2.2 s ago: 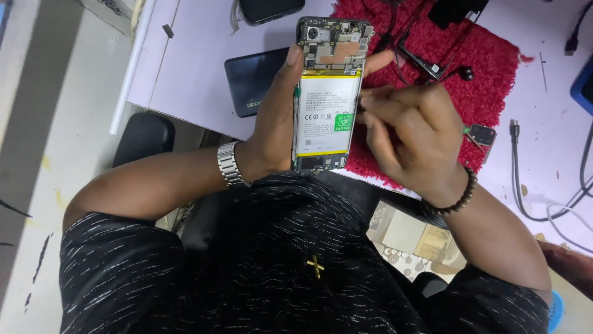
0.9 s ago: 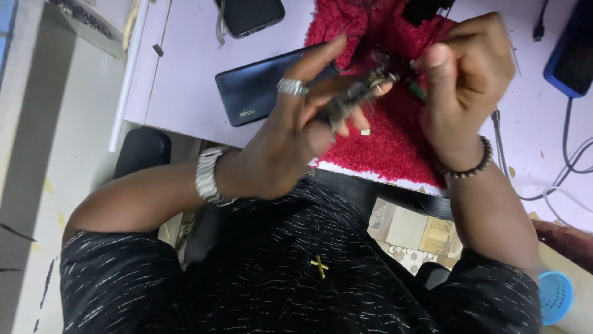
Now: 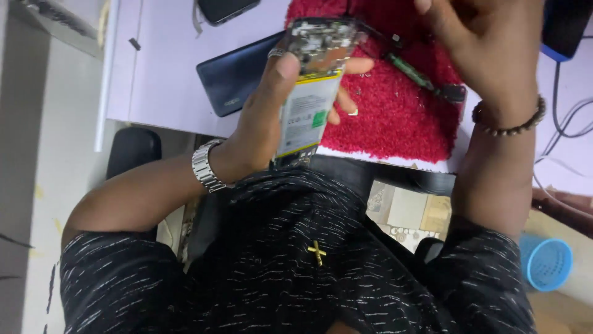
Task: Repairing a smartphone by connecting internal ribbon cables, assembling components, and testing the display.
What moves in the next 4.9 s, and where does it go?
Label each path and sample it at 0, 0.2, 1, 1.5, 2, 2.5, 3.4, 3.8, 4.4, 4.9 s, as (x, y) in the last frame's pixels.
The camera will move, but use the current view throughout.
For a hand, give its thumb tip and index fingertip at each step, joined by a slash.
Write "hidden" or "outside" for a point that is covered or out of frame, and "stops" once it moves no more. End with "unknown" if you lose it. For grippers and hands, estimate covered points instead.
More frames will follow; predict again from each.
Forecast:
green precision screwdriver: (412, 73) (412, 73) (471, 49) (425, 53) (422, 50) (422, 51) (457, 44) (448, 35) (450, 37) (449, 10)
left hand: (287, 69)/(347, 50) (300, 68)/(336, 24) (295, 52)/(337, 23) (293, 51)/(336, 23) (291, 50)/(339, 21) (292, 49)/(342, 25) (296, 51)/(343, 25) (297, 51)/(343, 27) (297, 51)/(342, 26) (303, 62)/(353, 34)
right hand: outside/(438, 14) (427, 58)/(433, 60) (464, 50)/(477, 33) (409, 58)/(424, 39) (410, 57)/(426, 37) (408, 58)/(426, 37) (442, 49)/(465, 35) (439, 43)/(452, 27) (441, 45)/(461, 29) (450, 7)/(451, 7)

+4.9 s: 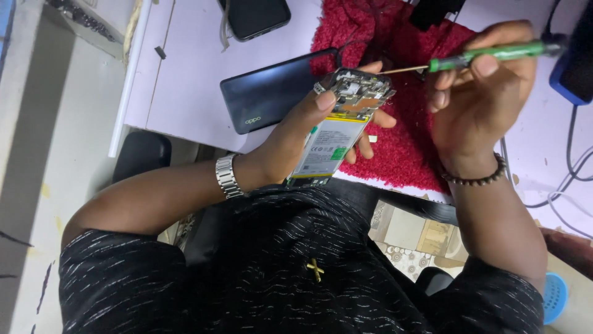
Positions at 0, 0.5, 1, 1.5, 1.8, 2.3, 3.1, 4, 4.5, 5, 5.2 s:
opened smartphone with exposed battery: (337, 127) (338, 133) (316, 101) (316, 102) (311, 100) (310, 95) (316, 94) (320, 104) (328, 125) (315, 112) (314, 106)
green precision screwdriver: (482, 58) (483, 47) (482, 38) (476, 43) (470, 43) (463, 46) (466, 46) (471, 49) (471, 52) (469, 52) (475, 50)
left hand: (332, 96)/(379, 66) (332, 110)/(384, 76) (373, 116)/(364, 89) (333, 74)/(348, 85) (335, 70)/(345, 86) (354, 74)/(353, 85) (381, 141)/(356, 69) (298, 47)/(394, 79) (356, 131)/(344, 65) (342, 99)/(360, 113) (356, 95)/(361, 101)
right hand: (481, 53)/(481, 51) (488, 44)/(477, 44) (484, 39)/(476, 38) (475, 43)/(465, 40) (469, 44)/(458, 41) (462, 49)/(453, 44) (465, 48)/(454, 43) (469, 49)/(460, 44) (470, 53)/(460, 46) (469, 52)/(458, 46) (476, 50)/(470, 43)

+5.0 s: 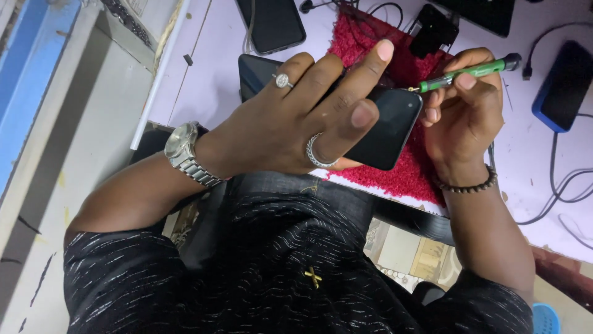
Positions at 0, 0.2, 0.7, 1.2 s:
opened smartphone with exposed battery: (332, 111) (331, 108) (325, 97) (321, 95)
green precision screwdriver: (461, 76) (465, 75) (486, 105) (494, 105)
left hand: (353, 105)/(373, 109) (365, 103)/(374, 100) (359, 81)/(373, 83) (350, 77)/(371, 82)
right hand: (461, 76)/(451, 71) (467, 75)/(462, 69) (493, 110)/(493, 99) (500, 112)/(506, 101)

